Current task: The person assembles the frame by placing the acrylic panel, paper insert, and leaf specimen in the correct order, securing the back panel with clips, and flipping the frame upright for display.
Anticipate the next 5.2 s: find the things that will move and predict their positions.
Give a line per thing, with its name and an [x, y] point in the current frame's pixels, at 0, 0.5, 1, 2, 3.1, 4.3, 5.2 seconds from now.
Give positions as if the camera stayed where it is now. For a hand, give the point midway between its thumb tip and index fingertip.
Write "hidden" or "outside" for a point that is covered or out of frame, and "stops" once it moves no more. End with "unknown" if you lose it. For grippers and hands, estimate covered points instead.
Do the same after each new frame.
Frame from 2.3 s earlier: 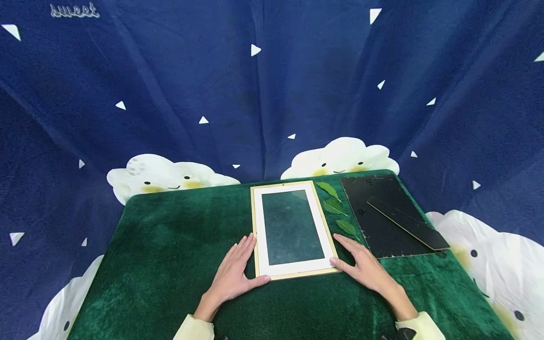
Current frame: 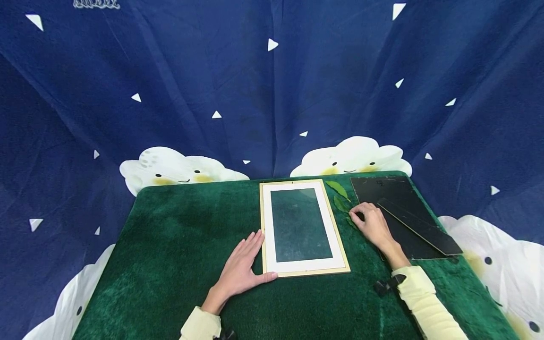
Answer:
small pointed green leaf: [342, 204] [335, 203] [322, 204] [295, 201] stops
right hand: [353, 214] [345, 213] [333, 209] [308, 204] [307, 202] [332, 188] [347, 193]

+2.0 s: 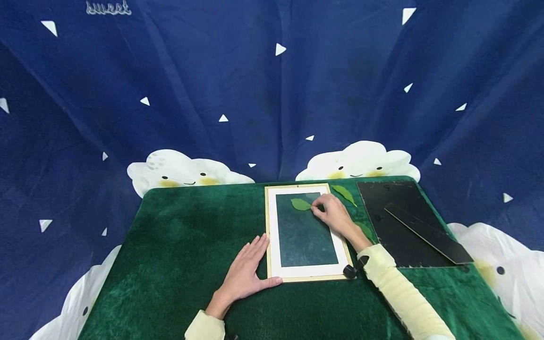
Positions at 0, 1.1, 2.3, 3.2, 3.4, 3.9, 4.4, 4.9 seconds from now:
right hand: [313, 208] [312, 206] [338, 192] [354, 198] [353, 199] [354, 202] stops

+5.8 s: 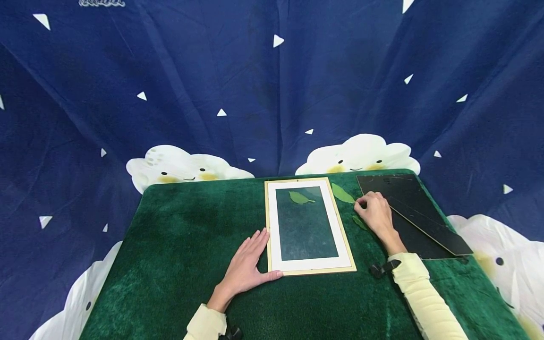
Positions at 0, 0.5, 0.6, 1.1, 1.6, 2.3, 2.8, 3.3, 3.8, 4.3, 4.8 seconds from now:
long light green leaf: [343, 194] [339, 194] [337, 194] [321, 205] [309, 214] [300, 216] stops
right hand: [360, 204] [356, 204] [355, 205] [341, 213] [329, 218] [318, 219] [319, 219] [325, 217] [332, 212] [343, 214] [356, 218]

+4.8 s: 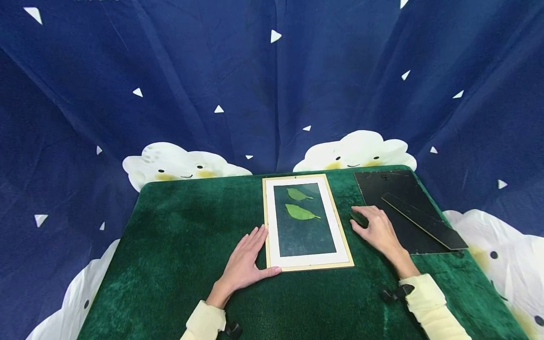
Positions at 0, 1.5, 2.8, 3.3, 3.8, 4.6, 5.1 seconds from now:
rounded dark green leaf: [359, 218] [361, 217] [354, 215] [348, 219] [337, 219] [305, 231] [300, 233]
right hand: [354, 214] [371, 227] [368, 220] [363, 222] [349, 225] [319, 235] [314, 234]

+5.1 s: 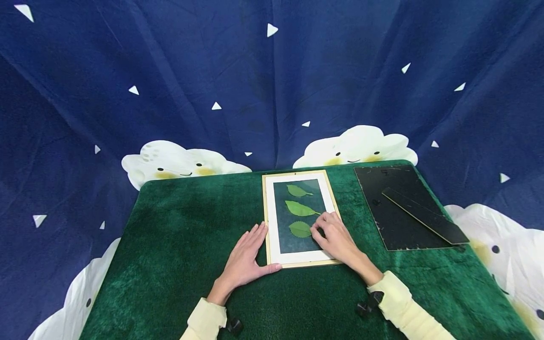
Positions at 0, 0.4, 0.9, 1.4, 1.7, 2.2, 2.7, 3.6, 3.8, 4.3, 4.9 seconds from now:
black frame back panel with stand: [404, 205] [404, 205] [404, 205] [404, 205] [404, 205] [404, 205] [404, 205] [403, 207] [404, 208] [403, 210] [393, 207]
right hand: [314, 230] [314, 231] [322, 225] [334, 217] [346, 213] [368, 206] [404, 203] [428, 211] [429, 217] [431, 217] [424, 213]

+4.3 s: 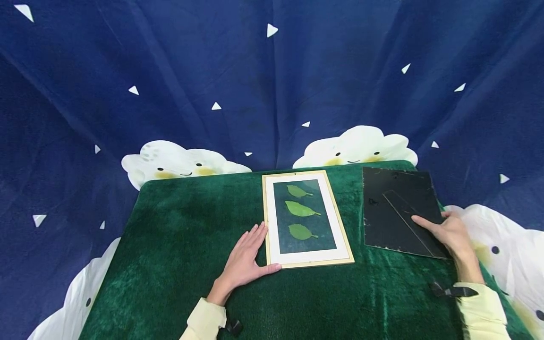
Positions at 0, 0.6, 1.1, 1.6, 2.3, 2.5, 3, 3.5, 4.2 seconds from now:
black frame back panel with stand: [403, 211] [393, 207] [365, 210] [339, 212] [316, 212] [312, 212] [304, 213] stops
right hand: [431, 217] [424, 213] [395, 212] [368, 210] [346, 208] [342, 208] [333, 209] stops

